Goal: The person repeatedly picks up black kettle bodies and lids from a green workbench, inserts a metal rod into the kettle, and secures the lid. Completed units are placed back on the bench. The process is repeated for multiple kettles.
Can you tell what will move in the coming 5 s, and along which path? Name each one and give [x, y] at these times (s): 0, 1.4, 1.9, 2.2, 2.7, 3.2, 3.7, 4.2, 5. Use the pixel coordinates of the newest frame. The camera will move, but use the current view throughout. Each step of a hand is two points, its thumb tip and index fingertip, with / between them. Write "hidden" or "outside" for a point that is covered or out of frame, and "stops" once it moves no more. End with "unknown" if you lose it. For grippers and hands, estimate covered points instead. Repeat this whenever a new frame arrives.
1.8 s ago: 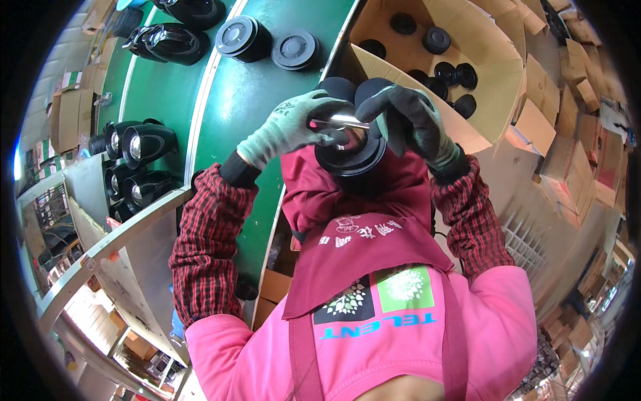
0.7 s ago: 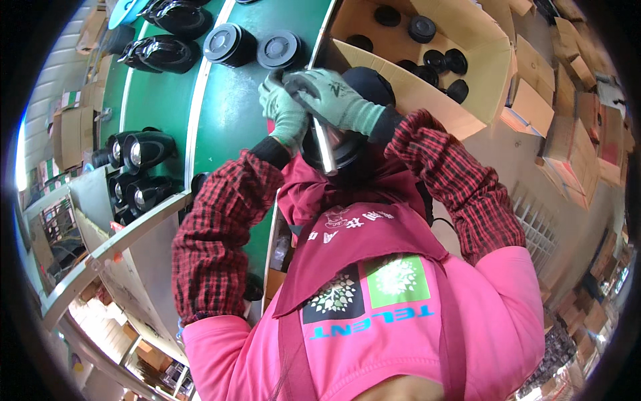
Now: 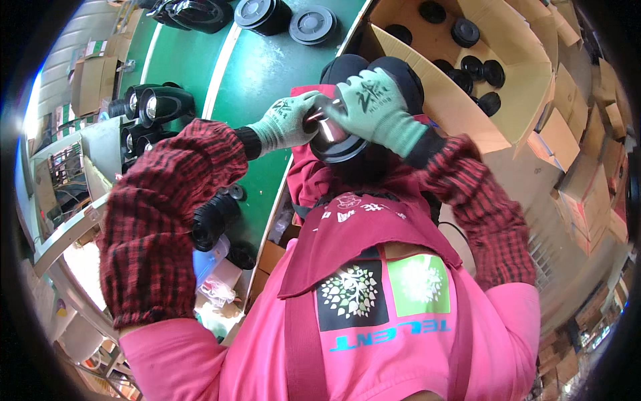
metal T-handle wrench: [329, 118] [326, 33] [293, 55] [275, 68] stops
black kettle body: [351, 158] [353, 141] [224, 88] [187, 46] [186, 41] stops
black kettle body: [165, 104] [165, 104] [165, 104] [162, 98] [178, 94] [288, 116] [290, 146] [272, 148] [300, 146]
left hand: [321, 125]/[328, 102] [354, 177]/[358, 124] [193, 110]/[207, 99] [179, 87]/[168, 90] [192, 111]/[179, 106] [271, 163]/[267, 145] [277, 185]/[272, 160] [278, 169]/[269, 149] [244, 148]/[241, 126]
right hand: [324, 109]/[346, 93] [339, 60]/[347, 53] [275, 79]/[254, 48] [204, 48]/[208, 34] [202, 83]/[177, 69] [315, 124]/[309, 81] [312, 129]/[293, 103] [298, 41]/outside [343, 92]/[328, 82]

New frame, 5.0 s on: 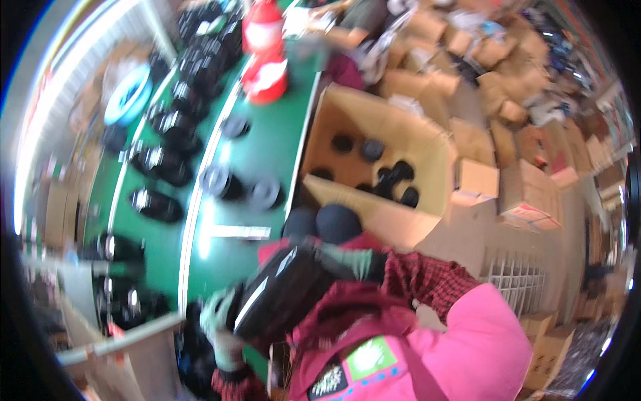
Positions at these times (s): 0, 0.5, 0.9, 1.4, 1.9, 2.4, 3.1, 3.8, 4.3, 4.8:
metal T-handle wrench: [238, 233] [238, 233] [238, 233] [238, 233] [238, 233] [240, 232] [309, 247] [316, 263] [298, 263] [300, 266]
black kettle body: [283, 294] [285, 285] [275, 279] [310, 242] [339, 278] [338, 271] [328, 282] stops
round black lid: hidden hidden [315, 241] [319, 245] [322, 247] [324, 249] [321, 273] stops
left hand: [242, 304]/[230, 287] [244, 293]/[244, 278] [232, 308]/[235, 294] [296, 295]/[258, 256] [345, 310]/[327, 294] [252, 247]/[238, 221] [307, 260]/[306, 232] [317, 213]/[312, 191] [296, 253]/[298, 257] [291, 278]/[294, 257]
right hand: [303, 244]/[287, 239] [306, 240]/[291, 232] [324, 263]/[306, 231] [319, 243]/[309, 220] [345, 251]/[325, 244] [313, 258]/[308, 236] [337, 227]/[319, 235] [313, 331]/[299, 322] [280, 239]/[275, 235] [302, 265]/[311, 249]

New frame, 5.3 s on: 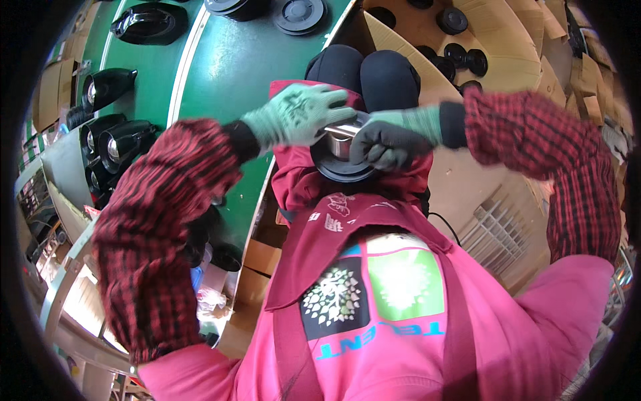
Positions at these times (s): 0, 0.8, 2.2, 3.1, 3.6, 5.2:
metal T-handle wrench: [343, 132] [358, 103] [315, 108] [271, 52] stops
black kettle body: [346, 165] [346, 165] [346, 165] [164, 89] [138, 66] [144, 58]
black kettle body: [107, 88] [107, 88] [107, 88] [107, 88] [105, 87] [289, 150]
left hand: [326, 134]/[350, 114] [330, 86]/[322, 83] [305, 124]/[324, 93] [154, 102]/[180, 85] [114, 83]/[103, 74] [260, 168]/[260, 147]
right hand: [351, 153]/[359, 154] [336, 58]/[321, 52] [340, 97]/[356, 92] [214, 79]/[202, 47] [156, 74]/[165, 53] [345, 124]/[323, 103]

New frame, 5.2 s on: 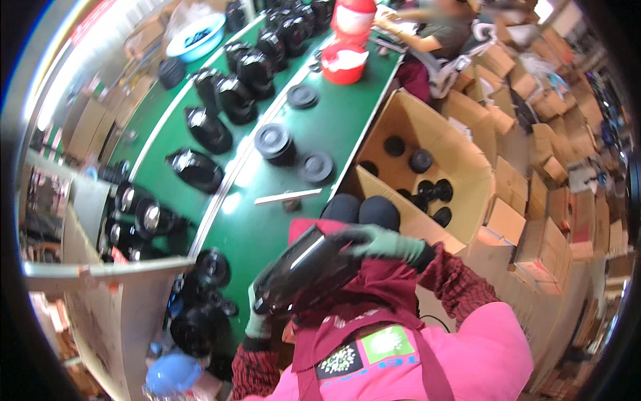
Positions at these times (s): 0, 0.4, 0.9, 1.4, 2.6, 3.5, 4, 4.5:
black kettle body: [306, 271] [308, 267] [289, 265] [297, 257] [326, 277] [341, 270] [339, 267] [355, 257]
round black lid: [316, 166] [316, 166] [322, 164] [335, 230] [370, 261] [393, 251] [397, 252] [408, 237]
left hand: [278, 285]/[277, 270] [277, 282]/[283, 271] [273, 291]/[281, 278] [278, 272]/[286, 257] [301, 303]/[310, 289] [299, 274]/[294, 250] [295, 277]/[290, 247] [333, 273]/[322, 222]
right hand: [349, 248]/[334, 235] [339, 256]/[328, 245] [303, 180]/[312, 144] [336, 268]/[324, 199] [376, 275]/[368, 222] [382, 236]/[358, 223] [382, 228]/[361, 218] [377, 233]/[362, 225]

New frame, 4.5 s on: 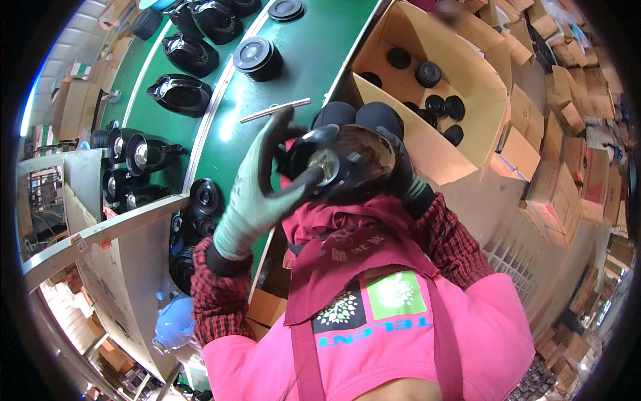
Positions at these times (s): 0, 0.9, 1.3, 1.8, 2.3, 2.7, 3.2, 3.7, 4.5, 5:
metal T-handle wrench: [275, 110] [275, 110] [275, 110] [355, 129] [356, 138] [336, 152] [326, 158] [355, 143] [353, 146] [332, 154]
black kettle body: [343, 162] [399, 156] [353, 175] [357, 183] stops
round black lid: [410, 139] [429, 112] [357, 153] [353, 163] stops
left hand: [316, 183]/[297, 122] [343, 228]/[343, 196] [360, 196]/[334, 146] [340, 125]/[340, 108] [335, 141]/[338, 131] [341, 106]/[335, 87] [329, 159]/[329, 155] [327, 164]/[343, 144] [328, 143]/[329, 130] [329, 154]/[324, 162]
right hand: [376, 141]/[359, 132] [399, 129]/[389, 107] [308, 104]/[307, 82] [369, 132]/[366, 122] [361, 112]/[342, 92] [317, 115]/[324, 79] [306, 131]/[306, 129] [377, 161]/[367, 165] [348, 121]/[345, 127] [298, 153]/[283, 142]

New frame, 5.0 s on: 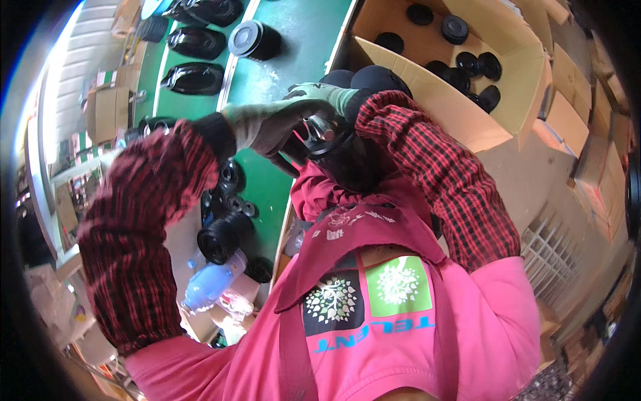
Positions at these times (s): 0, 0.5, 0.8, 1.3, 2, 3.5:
metal T-handle wrench: [314, 127] [323, 141] [329, 131] [304, 44] [256, 68] [256, 68]
black kettle body: [349, 158] [349, 158] [349, 158] [343, 143] [227, 101] hidden
black kettle body: [160, 126] [160, 126] [160, 126] [160, 126] [160, 126] [159, 140]
round black lid: [329, 136] [329, 136] [329, 136] [341, 118] hidden hidden
left hand: [317, 127]/[321, 134] [332, 139]/[323, 135] [326, 147]/[328, 126] [347, 159]/[334, 116] [216, 101]/[214, 103] [188, 162]/[183, 154]
right hand: [300, 126]/[285, 117] [286, 117]/[289, 111] [321, 110]/[330, 104] [315, 54]/[326, 44] [271, 98]/[269, 87] [228, 83]/[208, 53]

